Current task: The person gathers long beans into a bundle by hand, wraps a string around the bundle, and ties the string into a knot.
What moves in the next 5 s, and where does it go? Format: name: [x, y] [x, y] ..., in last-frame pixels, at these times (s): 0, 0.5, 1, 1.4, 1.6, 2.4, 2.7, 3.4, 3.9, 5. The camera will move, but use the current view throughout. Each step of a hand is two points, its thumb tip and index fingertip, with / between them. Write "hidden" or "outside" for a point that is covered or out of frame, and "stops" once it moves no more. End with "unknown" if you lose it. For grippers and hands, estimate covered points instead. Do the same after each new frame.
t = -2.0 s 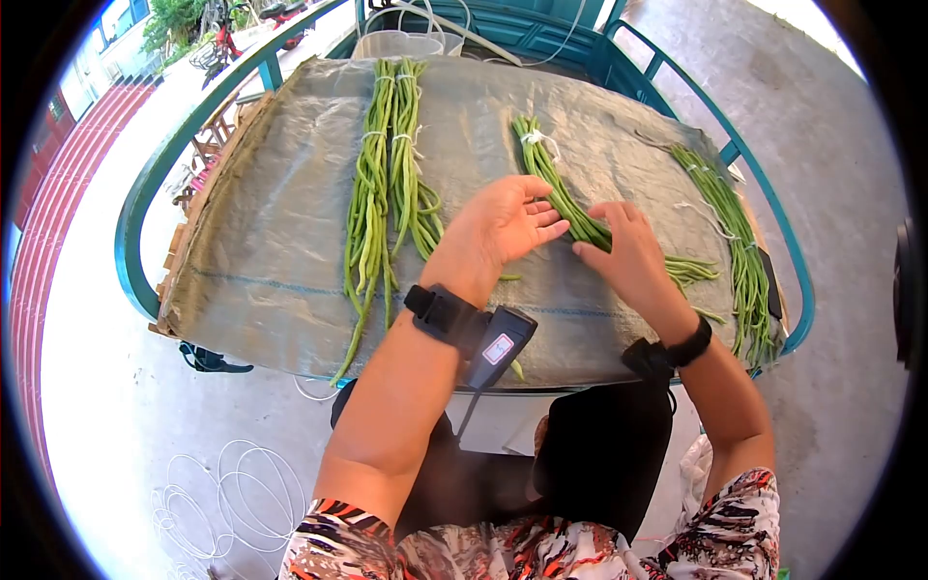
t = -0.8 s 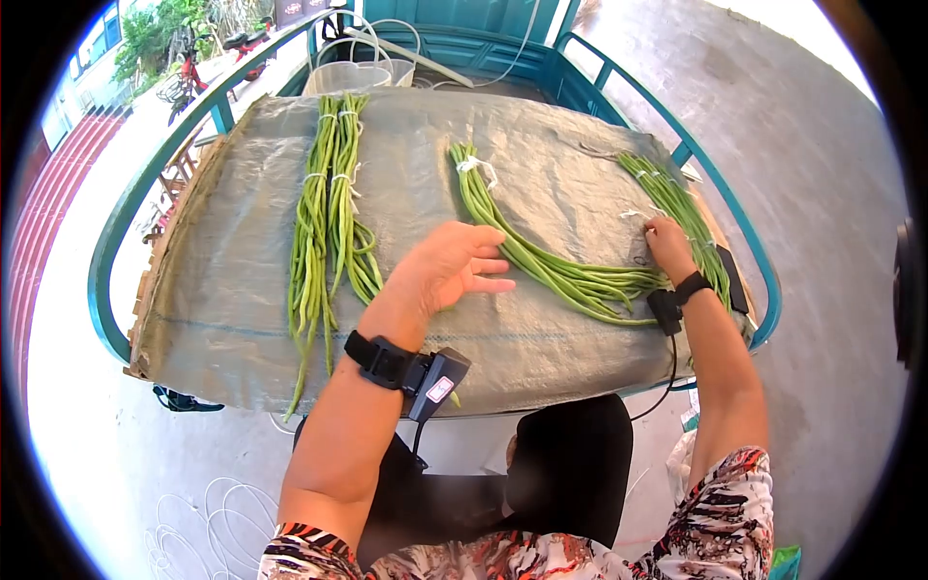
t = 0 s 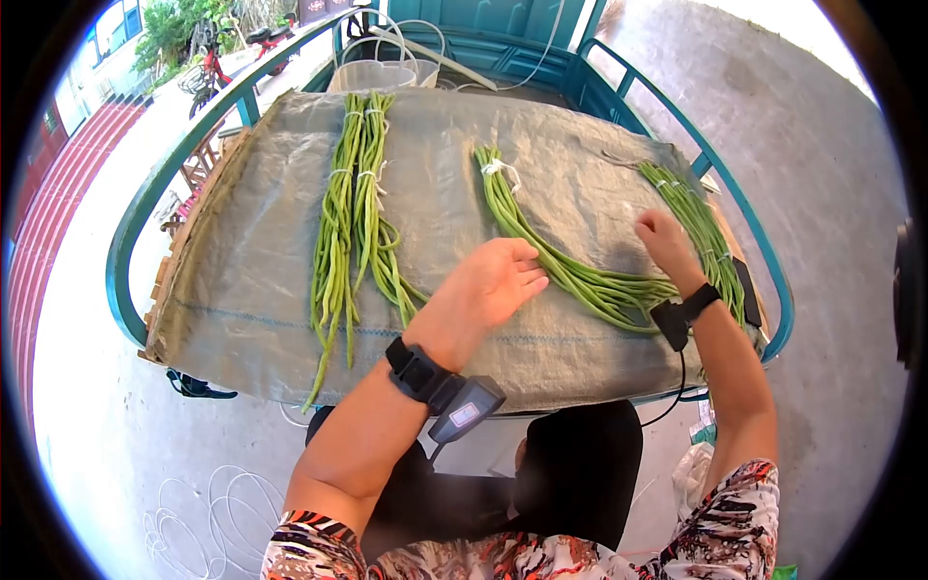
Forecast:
thick bundle of long green beans: [548, 258] [548, 260] [555, 255] [553, 253] [551, 253] [548, 254] [549, 260] [542, 281] stops
white tying string: [602, 222] [547, 221] [543, 219] [545, 219] hidden hidden hidden [561, 250] [548, 250] [542, 254]
left hand: [534, 249]/[544, 246] [537, 250]/[546, 247] [534, 255]/[540, 246] [537, 256]/[548, 245] [545, 257]/[555, 248] [540, 264]/[546, 253] [533, 264]/[534, 271] [539, 240]/[535, 230] [549, 248]/[548, 252] [526, 218]/[529, 239]
right hand: [638, 229]/[641, 230] [567, 241]/[568, 243] [560, 238]/[559, 245] [561, 235]/[559, 240] [557, 247]/[557, 247] [549, 243]/[539, 252] [556, 245]/[556, 254] [557, 206]/[554, 212] [538, 211]/[534, 208] [570, 246]/[565, 245]

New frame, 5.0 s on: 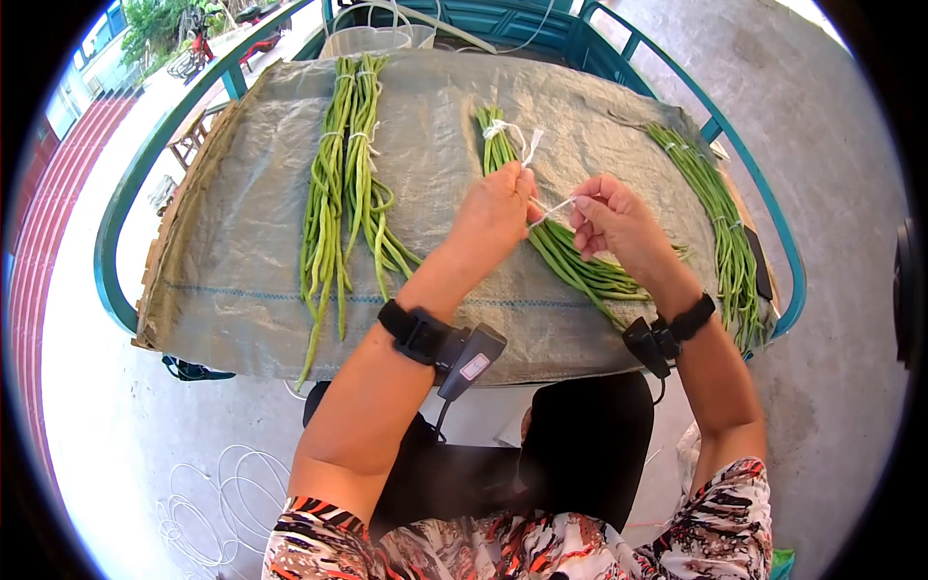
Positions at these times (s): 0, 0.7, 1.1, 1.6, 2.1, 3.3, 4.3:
thick bundle of long green beans: [548, 238] [548, 238] [548, 238] [548, 238] [548, 238] [548, 238] [526, 197]
left hand: [529, 173]/[533, 197] [522, 184]/[504, 154] [544, 223]/[541, 206] [537, 217]/[535, 205] [537, 215]/[535, 206] [537, 237]/[532, 236] [534, 239]/[523, 214]
right hand: [578, 205]/[573, 204] [556, 217]/[556, 220] [555, 216]/[554, 218] [555, 216]/[553, 216] [553, 215]/[551, 214] [553, 191]/[553, 197] [530, 159]/[531, 174]

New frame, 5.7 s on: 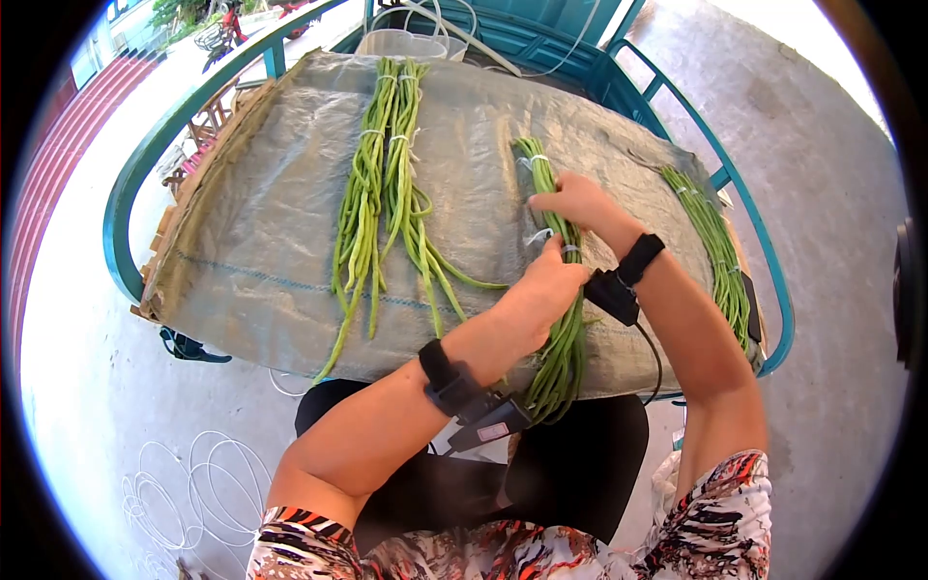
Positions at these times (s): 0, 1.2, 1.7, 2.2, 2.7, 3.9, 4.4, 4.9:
thick bundle of long green beans: [568, 254] [525, 260] [528, 232] [440, 163] [453, 177] [423, 171] [424, 169] [425, 181]
white tying string: [568, 248] [526, 244] [531, 210] [451, 114] [461, 133] [425, 140] stops
left hand: [581, 273]/[573, 241] [529, 247]/[542, 263] [553, 262]/[552, 263] [457, 216]/[420, 191] [487, 221]/[446, 201] [461, 224]/[410, 197] [465, 228]/[409, 199] [469, 226]/[402, 170]
right hand: [535, 199]/[554, 208] [520, 173]/[513, 175] [515, 142]/[509, 148] [449, 61]/[449, 66] [467, 85]/[467, 90] [424, 104]/[444, 91] [429, 107]/[435, 94] [455, 115]/[451, 108]

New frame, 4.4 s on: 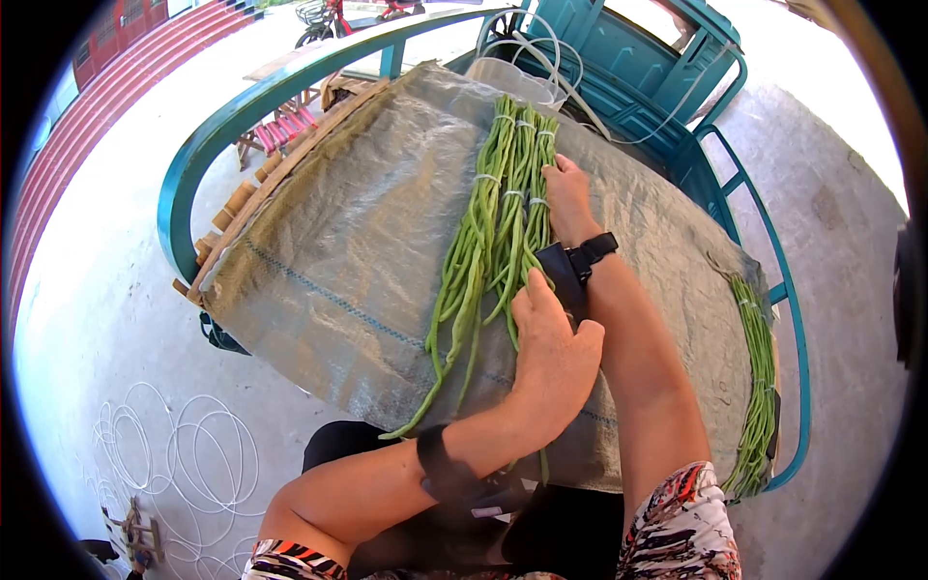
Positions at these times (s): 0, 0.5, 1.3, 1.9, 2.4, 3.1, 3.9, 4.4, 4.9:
slim bundle of long green beans: [757, 370] [757, 370] [757, 370] [757, 370] [762, 375] [741, 371] [697, 380] [715, 391] [715, 391]
white string with a loop: hidden hidden hidden hidden [749, 305] [749, 312] [670, 304] [652, 296] [704, 315]
left hand: [582, 326]/[528, 274] [595, 332]/[548, 255] [676, 386]/[664, 357] [661, 359]/[658, 346] [658, 359]/[657, 350] [660, 360]/[659, 354] [660, 371]/[658, 361] [655, 372]/[653, 363] [655, 369]/[653, 367]
right hand: [546, 166]/[552, 152] [571, 184]/[567, 173] [665, 388]/[658, 371] [726, 367]/[737, 352] [755, 382]/[764, 384] [735, 366]/[743, 350] [696, 342]/[696, 331] [666, 288]/[667, 285] [738, 202]/[740, 206]

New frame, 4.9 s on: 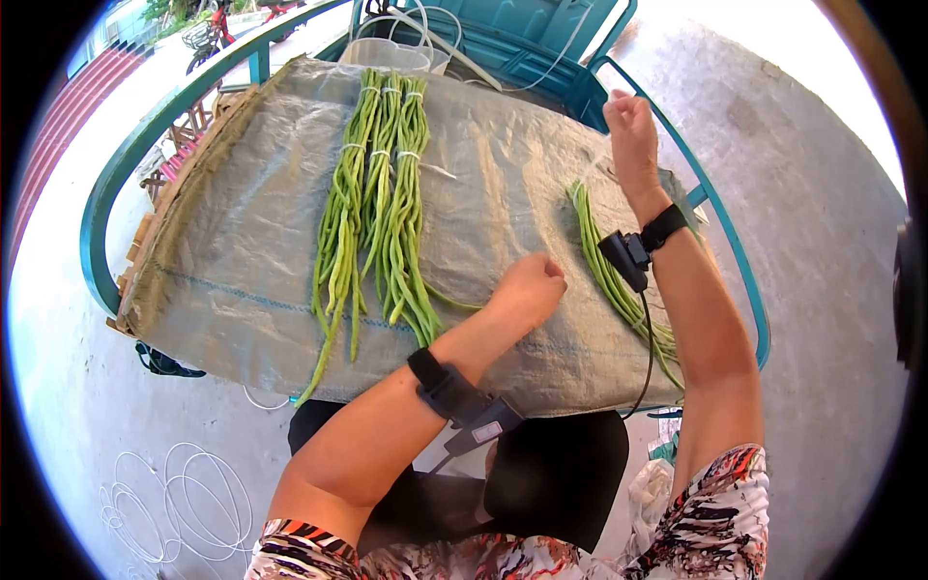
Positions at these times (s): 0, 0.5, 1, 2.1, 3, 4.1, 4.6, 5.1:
white string with a loop: [604, 222] [656, 230] [684, 292] stops
thin grey string: hidden [640, 321] [640, 321] [636, 297] [641, 310] [644, 304] [653, 305] [625, 301]
right hand: [607, 103]/[612, 107] [652, 238]/[647, 227] [643, 299]/[645, 308] [646, 302]/[652, 300] [651, 343]/[653, 342] [673, 285]/[675, 279] [668, 293]/[669, 282] [650, 291]/[644, 291]

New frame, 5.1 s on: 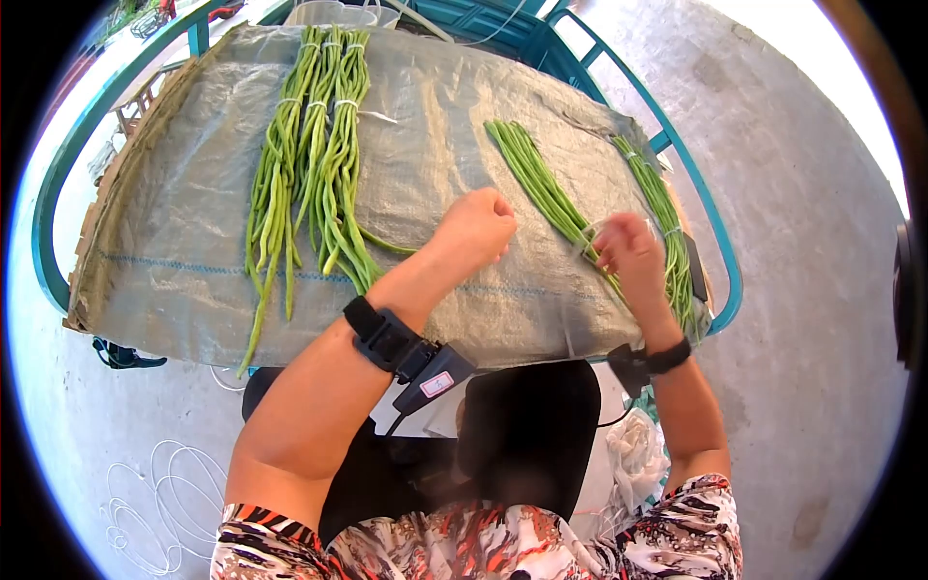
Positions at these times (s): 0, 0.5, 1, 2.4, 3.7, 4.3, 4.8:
slim bundle of long green beans: [568, 220] [568, 220] [569, 211] [595, 216] stops
small handful of long green beans: hidden hidden hidden [503, 230] [517, 238] [499, 251] [490, 254]
left hand: [509, 228]/[509, 223] [505, 204]/[497, 193] [498, 196]/[489, 187] [429, 137]/[450, 140] [455, 122]/[478, 121] [416, 142]/[435, 149] [431, 149]/[454, 154]
right hand: [611, 228]/[604, 229] [655, 205]/[650, 188] [558, 223]/[561, 210] [523, 256]/[522, 243] [524, 244]/[529, 233] [628, 221]/[638, 207] [600, 227]/[602, 216]

